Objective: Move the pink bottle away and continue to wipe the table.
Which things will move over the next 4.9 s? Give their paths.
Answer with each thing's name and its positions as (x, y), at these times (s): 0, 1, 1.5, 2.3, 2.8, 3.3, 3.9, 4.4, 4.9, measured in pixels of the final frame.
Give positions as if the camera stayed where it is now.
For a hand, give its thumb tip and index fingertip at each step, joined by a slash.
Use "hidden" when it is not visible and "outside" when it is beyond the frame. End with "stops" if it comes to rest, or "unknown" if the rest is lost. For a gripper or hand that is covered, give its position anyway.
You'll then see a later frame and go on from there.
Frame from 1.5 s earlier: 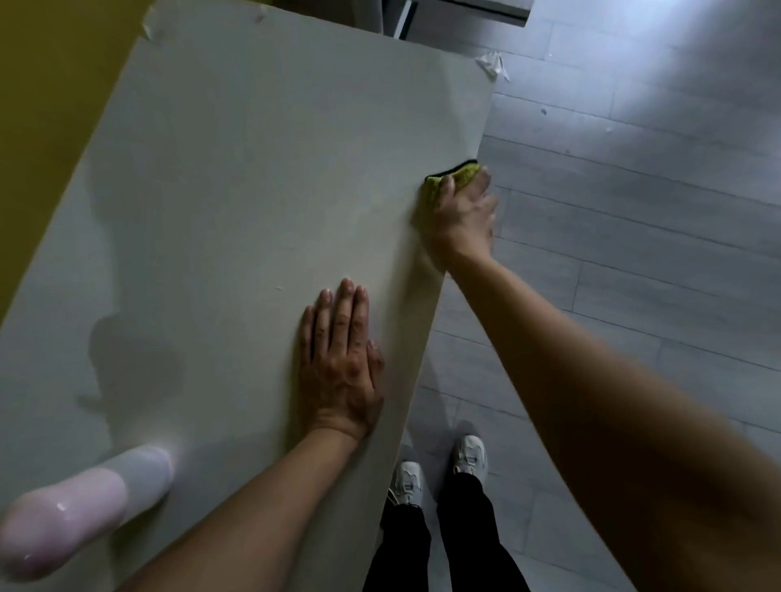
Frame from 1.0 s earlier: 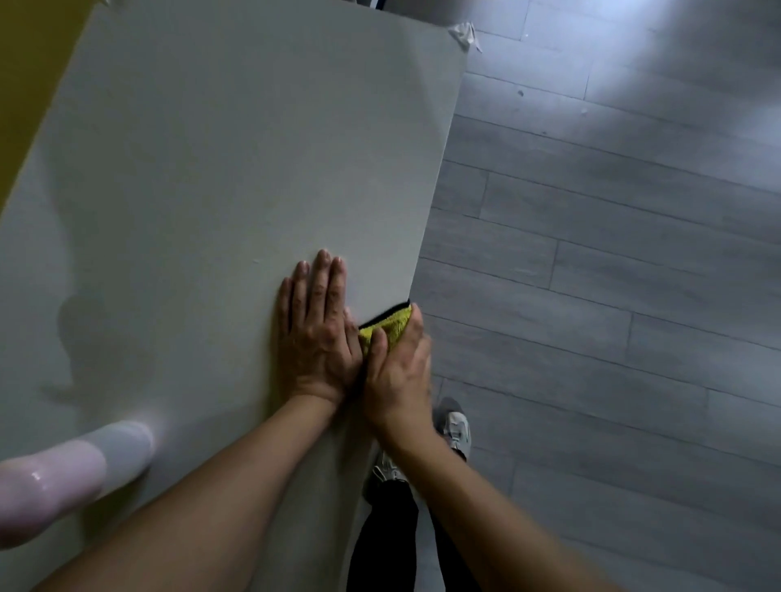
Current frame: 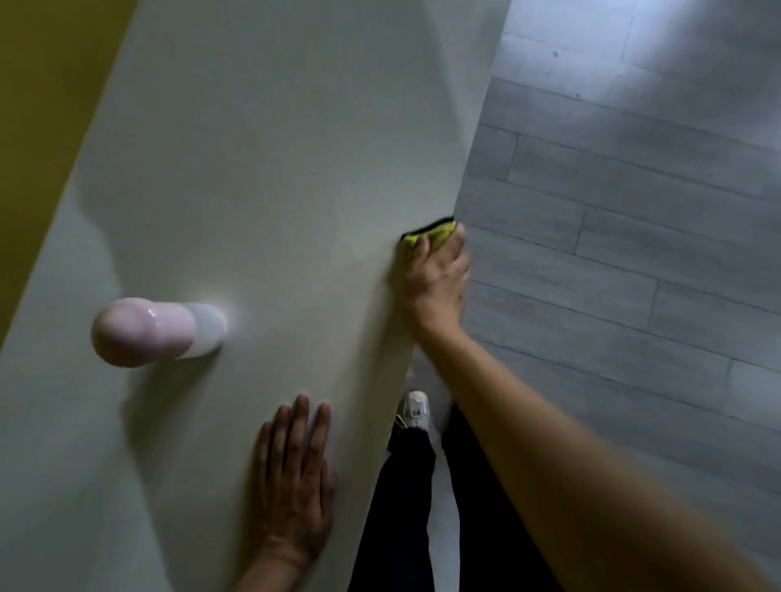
yellow cloth with black trim: (430, 239) (346, 165) (247, 168) (405, 301) (458, 157) (389, 405) (400, 363) (359, 500) (360, 494)
left hand: (324, 456)/(316, 406) (322, 390)/(306, 343) (322, 386)/(307, 336) (323, 384)/(307, 335) (325, 383)/(307, 333) (322, 382)/(307, 335) outside/(226, 573) outside outside
right hand: (424, 238)/(460, 227) (325, 228)/(319, 173) (245, 241)/(231, 184) (378, 321)/(435, 283) (435, 166)/(484, 147) (369, 421)/(412, 390) (377, 380)/(419, 355) (335, 518)/(387, 483) (322, 516)/(364, 475)

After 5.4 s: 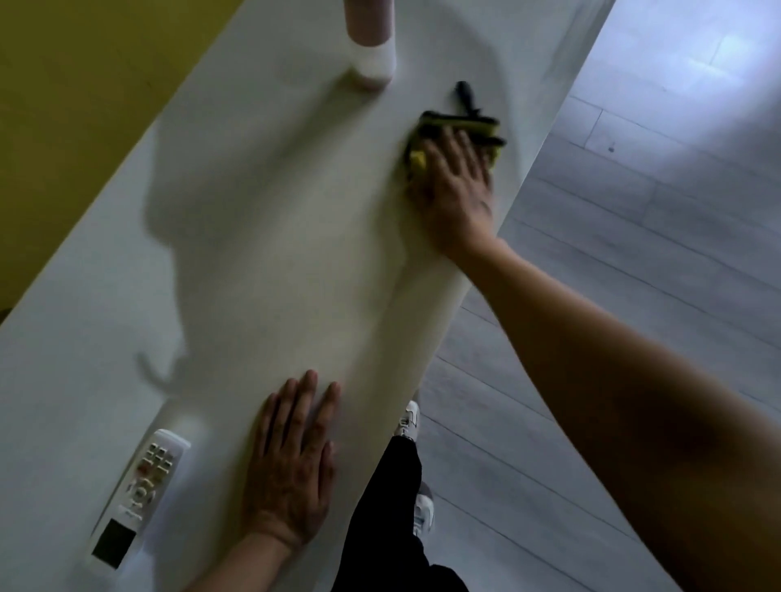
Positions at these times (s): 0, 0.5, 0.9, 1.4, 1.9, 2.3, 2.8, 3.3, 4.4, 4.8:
yellow cloth with black trim: (455, 144) (422, 338) (490, 223) (384, 437) (427, 347) (297, 591) (376, 446) outside (326, 542) (372, 429)
white remote control: (138, 502) (138, 502) (138, 502) (138, 502) (138, 502) (138, 502) (124, 525) (150, 475) (73, 557) (73, 557)
left hand: (327, 438)/(327, 385) (330, 435)/(329, 385) (328, 434)/(329, 382) (328, 433)/(328, 382) (270, 570)/(274, 514) outside/(238, 567) (146, 577)/(128, 534) (150, 503)/(161, 454) outside/(187, 546) outside/(187, 545)
right hand: (412, 185)/(427, 148) (383, 357)/(443, 329) (463, 234)/(517, 219) (350, 459)/(409, 422) (396, 358)/(451, 337) outside/(329, 571) (345, 456)/(405, 432) outside (297, 549)/(360, 532) (338, 446)/(375, 408)

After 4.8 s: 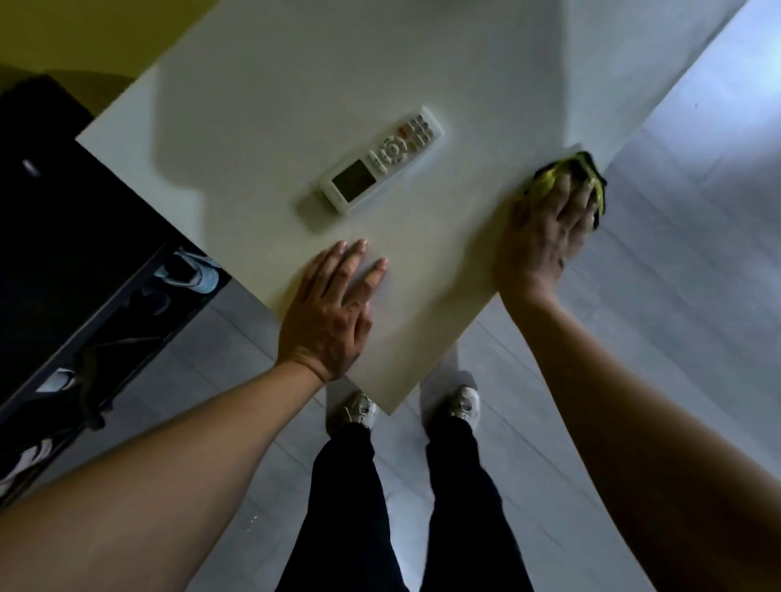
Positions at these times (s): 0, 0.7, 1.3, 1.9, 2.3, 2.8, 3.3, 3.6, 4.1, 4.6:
yellow cloth with black trim: (565, 192) (464, 223) (392, 278) (378, 403) (377, 396) (357, 375) (237, 274) (352, 374) (166, 226) (185, 236)
left hand: (365, 296)/(376, 255) (441, 392)/(406, 348) (451, 351)/(393, 349) (434, 309)/(397, 339) (421, 306)/(384, 337) (419, 308)/(382, 336) (419, 306)/(382, 334) (425, 307)/(387, 332) (421, 303)/(384, 333) (387, 301)/(353, 323)
right hand: (526, 203)/(568, 177) (470, 278)/(448, 245) (395, 286)/(366, 278) (391, 410)/(376, 414) (381, 394)/(360, 415) (359, 378)/(341, 387) (234, 272)/(216, 270) (371, 365)/(347, 385) (182, 234)/(171, 231) (202, 238)/(179, 243)

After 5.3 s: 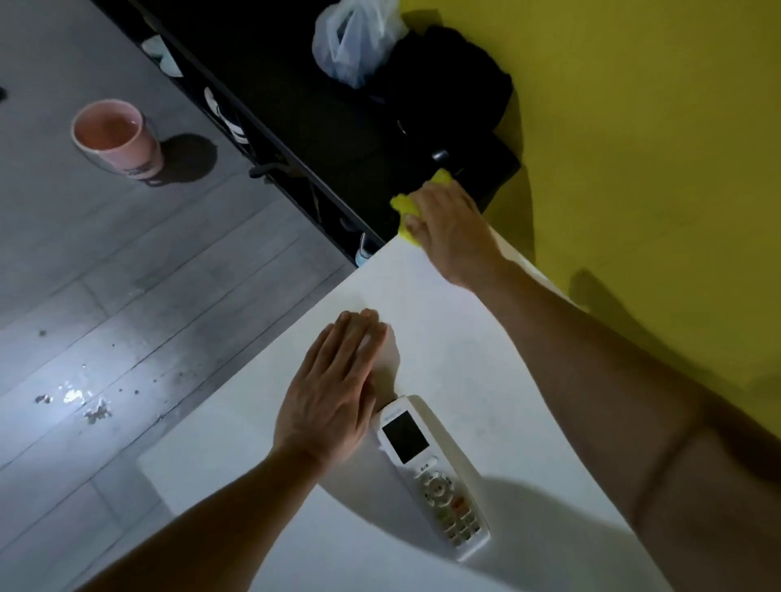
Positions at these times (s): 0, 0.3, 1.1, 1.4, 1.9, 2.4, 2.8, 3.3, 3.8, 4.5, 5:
yellow cloth with black trim: (417, 209) (438, 196) (448, 202) (512, 263) (500, 252) (628, 360) (482, 232) (695, 405) (615, 353) (662, 400) outside
left hand: (366, 376)/(375, 322) (362, 377)/(373, 322) (362, 378)/(370, 326) (453, 312)/(454, 271) (450, 312)/(458, 267) (454, 310)/(459, 266) (454, 309)/(460, 264) (460, 308)/(463, 267) (486, 340)/(491, 297) (655, 520)/(653, 456) (659, 523)/(660, 457)
right hand: (411, 217)/(418, 203) (435, 201)/(449, 176) (443, 198)/(459, 187) (507, 257)/(515, 254) (498, 245)/(507, 241) (636, 354)/(633, 355) (481, 228)/(493, 221) (690, 398)/(683, 396) (618, 351)/(621, 342) (669, 404)/(666, 387) outside

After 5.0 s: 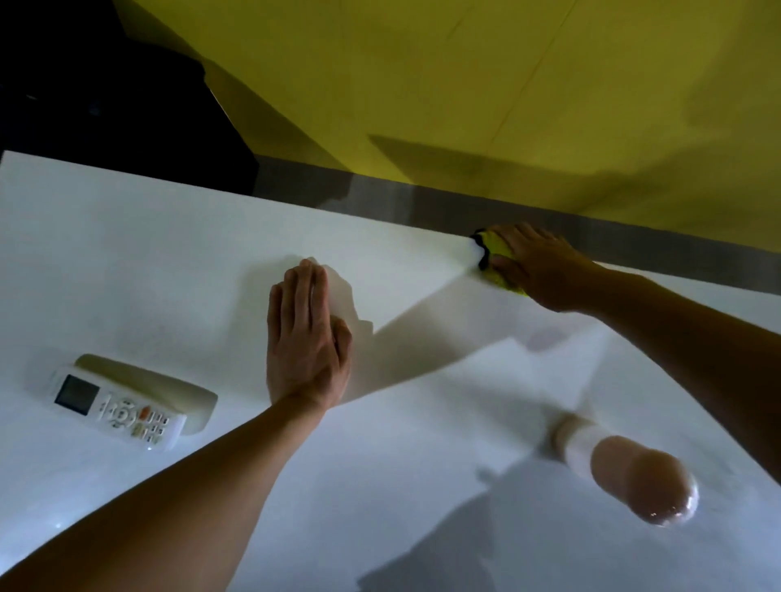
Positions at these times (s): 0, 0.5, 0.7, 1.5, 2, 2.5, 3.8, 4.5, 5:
yellow cloth with black trim: (499, 258) (326, 228) (439, 245) (469, 253) (639, 278) (534, 260) (613, 269) outside (689, 286)
left hand: (333, 318)/(310, 269) (333, 319)/(310, 271) (332, 320)/(310, 270) (373, 328)/(379, 289) (509, 325)/(505, 282) (510, 325)/(506, 283) (517, 326)/(507, 286) (724, 418)/(734, 354) (727, 423)/(728, 356)
right hand: (490, 254)/(493, 231) (323, 229)/(325, 203) (432, 248)/(435, 222) (468, 256)/(469, 234) (636, 280)/(629, 259) (538, 264)/(530, 241) (602, 278)/(595, 260) outside/(778, 297) (700, 291)/(685, 266)

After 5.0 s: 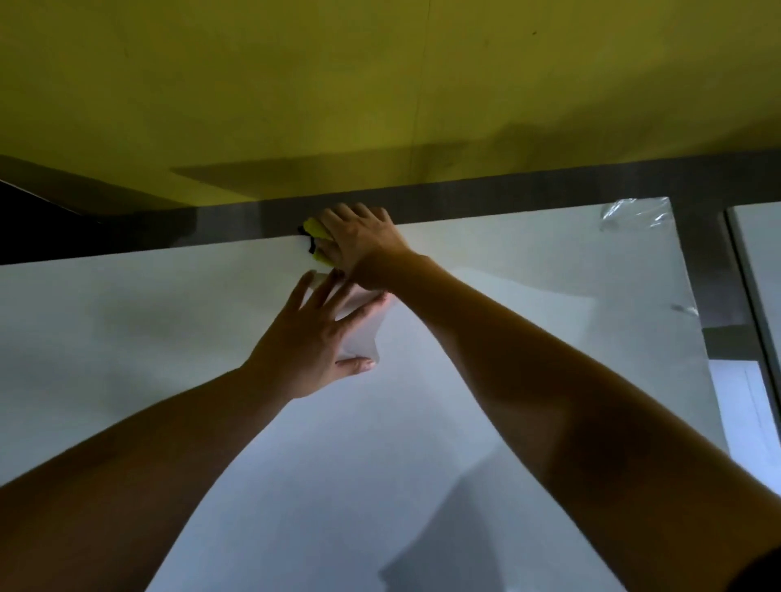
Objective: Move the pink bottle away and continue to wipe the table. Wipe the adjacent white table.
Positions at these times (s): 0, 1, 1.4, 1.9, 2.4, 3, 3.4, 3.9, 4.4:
yellow cloth with black trim: (321, 238) (472, 216) (500, 214) (623, 195) (701, 338) (681, 320) (610, 436) outside outside
left hand: (376, 362)/(379, 295) (414, 330)/(414, 282) (543, 326)/(535, 297) (554, 319)/(557, 270) (551, 322)/(555, 272) (550, 315)/(557, 274) (544, 416)/(538, 369) (582, 547)/(596, 494) outside
right hand: (317, 241)/(320, 220) (470, 221)/(468, 211) (489, 220)/(485, 207) (627, 194)/(625, 184) (704, 342)/(700, 342) (618, 343)/(642, 309) (558, 497)/(581, 439) outside/(780, 566) outside

